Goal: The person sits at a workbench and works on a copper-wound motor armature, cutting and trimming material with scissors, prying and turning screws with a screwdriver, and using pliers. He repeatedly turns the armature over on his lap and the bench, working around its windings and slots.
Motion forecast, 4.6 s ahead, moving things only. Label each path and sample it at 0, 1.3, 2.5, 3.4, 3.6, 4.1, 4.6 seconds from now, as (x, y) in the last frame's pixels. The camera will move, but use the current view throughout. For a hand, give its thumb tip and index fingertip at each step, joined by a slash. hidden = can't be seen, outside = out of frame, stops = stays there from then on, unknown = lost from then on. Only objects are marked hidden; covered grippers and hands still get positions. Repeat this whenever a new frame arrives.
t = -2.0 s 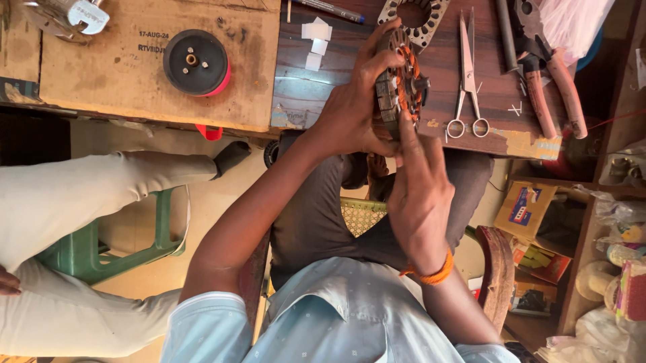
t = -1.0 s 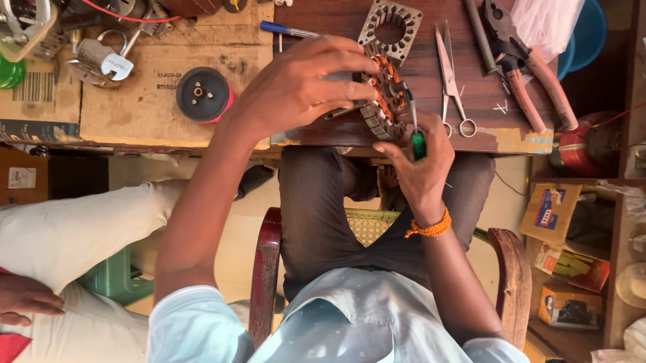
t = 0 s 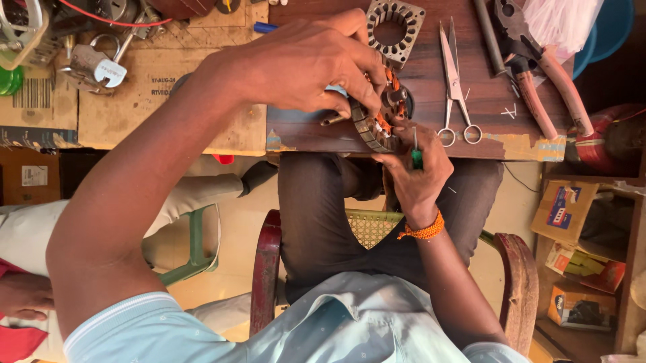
green-handled screwdriver: (416, 151) (486, 101) (422, 110) (417, 109) (426, 106) (456, 91) (424, 49)
left hand: (340, 115)/(381, 113) (361, 121)/(400, 56) (429, 219)/(436, 213) (430, 217)/(433, 213) (429, 217)/(431, 213) (426, 219)/(427, 215) (425, 219)/(425, 216)
right hand: (372, 152)/(405, 127) (483, 105)/(472, 102) (429, 114)/(429, 105) (430, 110)/(425, 106) (434, 101)/(428, 99) (466, 78)/(450, 76) (403, 69)/(410, 53)

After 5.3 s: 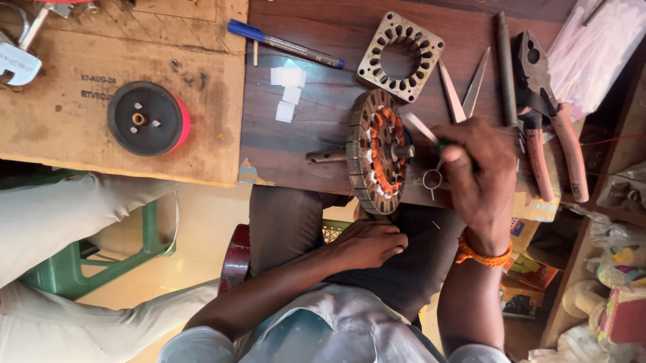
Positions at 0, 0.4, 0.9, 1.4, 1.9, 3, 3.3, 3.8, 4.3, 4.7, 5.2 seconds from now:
copper-wound motor armature: (378, 152) (378, 152) (378, 152) (372, 156) (376, 147) (373, 146) (375, 146) (377, 149) (383, 154) (391, 145) (390, 133)
green-handled screwdriver: (436, 142) (420, 155) (407, 147) (396, 149) (476, 151) (405, 143) (417, 146) (450, 144) (473, 107) (518, 149) (503, 162)
left hand: (400, 251)/(400, 247) (397, 250)/(397, 245) (404, 279)/(421, 274) (383, 197)/(364, 117) (373, 183)/(374, 105) (369, 168)/(369, 98) (369, 169)/(370, 97) (368, 171)/(374, 97) (387, 137)/(369, 72) (378, 134)/(362, 47) (349, 152)/(319, 71)
right hand: (440, 143)/(438, 129) (423, 153)/(428, 142) (412, 156)/(415, 140) (404, 161)/(407, 145) (497, 152)/(470, 140) (411, 150)/(409, 135) (430, 158)/(423, 139) (465, 150)/(458, 128) (470, 115)/(487, 93) (541, 153)/(517, 142) (534, 168)/(503, 158)

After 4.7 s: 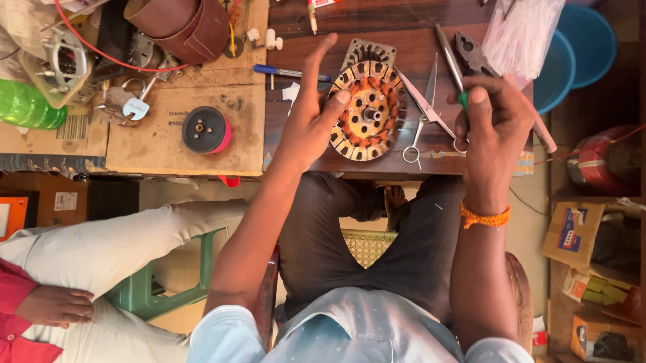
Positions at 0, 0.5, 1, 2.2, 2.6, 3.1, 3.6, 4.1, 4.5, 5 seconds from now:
copper-wound motor armature: (366, 111) (368, 104) (365, 113) (375, 106) (373, 106) (376, 106) (380, 103) (386, 99) (381, 102) (381, 104)
green-handled screwdriver: (462, 94) (460, 111) (417, 119) (458, 111) (409, 103) (406, 95) (398, 87) (470, 60) (453, 91) (440, 99)
left hand: (346, 94)/(329, 43) (330, 112)/(308, 68) (329, 121)/(314, 80) (346, 106)/(327, 62) (347, 104)/(323, 61) (346, 102)/(323, 62) (351, 103)/(327, 64) (355, 104)/(331, 62) (375, 86)/(348, 47) (388, 80)/(388, 47)
right hand: (476, 90)/(464, 92) (480, 106)/(461, 110) (413, 117)/(421, 113) (436, 115)/(452, 104) (396, 97)/(405, 80) (396, 91)/(403, 84) (394, 91)/(400, 79) (443, 54)/(442, 64) (461, 83)/(446, 84) (450, 97)/(437, 101)

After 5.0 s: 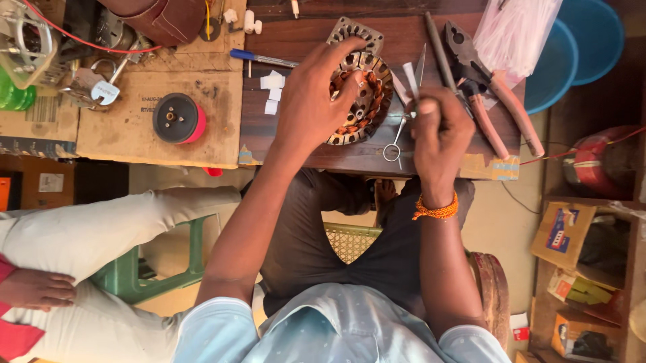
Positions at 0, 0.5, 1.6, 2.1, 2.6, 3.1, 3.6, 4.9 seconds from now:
green-handled screwdriver: (416, 97) (395, 112) (375, 122) (375, 119) (373, 117) (373, 121) (373, 114) (378, 111)
left hand: (362, 75)/(360, 39) (355, 66)/(349, 34) (353, 85)/(353, 46) (350, 86)/(353, 38) (352, 91)/(350, 36) (361, 98)/(357, 45) stops
right hand: (426, 96)/(414, 99) (380, 119)/(393, 99) (370, 126)/(377, 107) (371, 122)/(374, 103) (375, 123)/(374, 106) (372, 123)/(372, 105) (373, 114)/(371, 112) (381, 105)/(372, 122)

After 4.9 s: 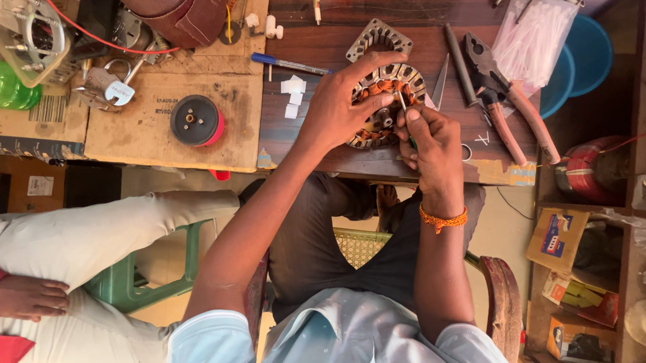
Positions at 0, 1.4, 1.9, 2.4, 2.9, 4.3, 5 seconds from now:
green-handled screwdriver: (407, 117) (406, 119) (410, 115) (417, 127) (400, 122) (402, 126) (395, 115)
left hand: (393, 99)/(401, 55) (378, 94)/(390, 63) (378, 94)/(387, 64) (367, 52)/(375, 61) (365, 54)/(378, 59) (372, 57)/(376, 50) (376, 52)/(378, 53)
right hand: (411, 111)/(401, 127) (400, 120)/(386, 123) (406, 117)/(395, 118) (407, 120)/(408, 99) (402, 119)/(406, 100) (403, 115)/(409, 96) (401, 109)/(405, 91)

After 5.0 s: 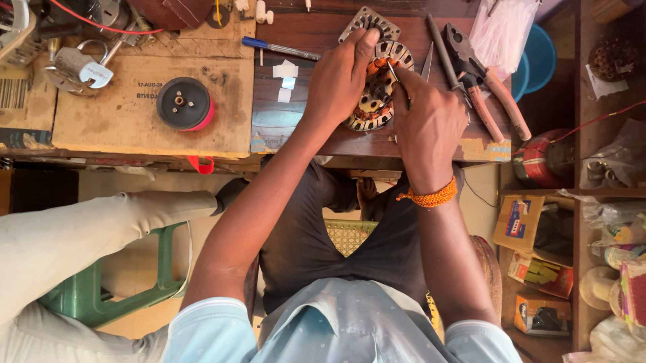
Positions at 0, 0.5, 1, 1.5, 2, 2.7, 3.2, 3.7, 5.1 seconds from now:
copper-wound motor armature: (378, 87) (378, 82) (377, 81) (377, 81) (377, 88) (375, 90) (379, 86) (387, 145) (387, 273)
green-handled screwdriver: (399, 84) (407, 86) (401, 86) (394, 70) (413, 96) (449, 88) (444, 70) (439, 81) hidden
left hand: (376, 28)/(372, 34) (380, 25)/(374, 25) (377, 27)/(374, 33) (381, 23)/(373, 39) (374, 29)/(375, 31) (369, 33)/(372, 26) (391, 54)/(381, 28) (345, 121)/(350, 102) (371, 259)/(379, 238)
right hand: (397, 85)/(400, 68) (401, 78)/(406, 67) (398, 80)/(403, 70) (406, 76)/(408, 80) (428, 75)/(426, 64) (441, 70)/(449, 63) (446, 83)/(442, 78) (463, 188)/(431, 139) (440, 285)/(380, 220)

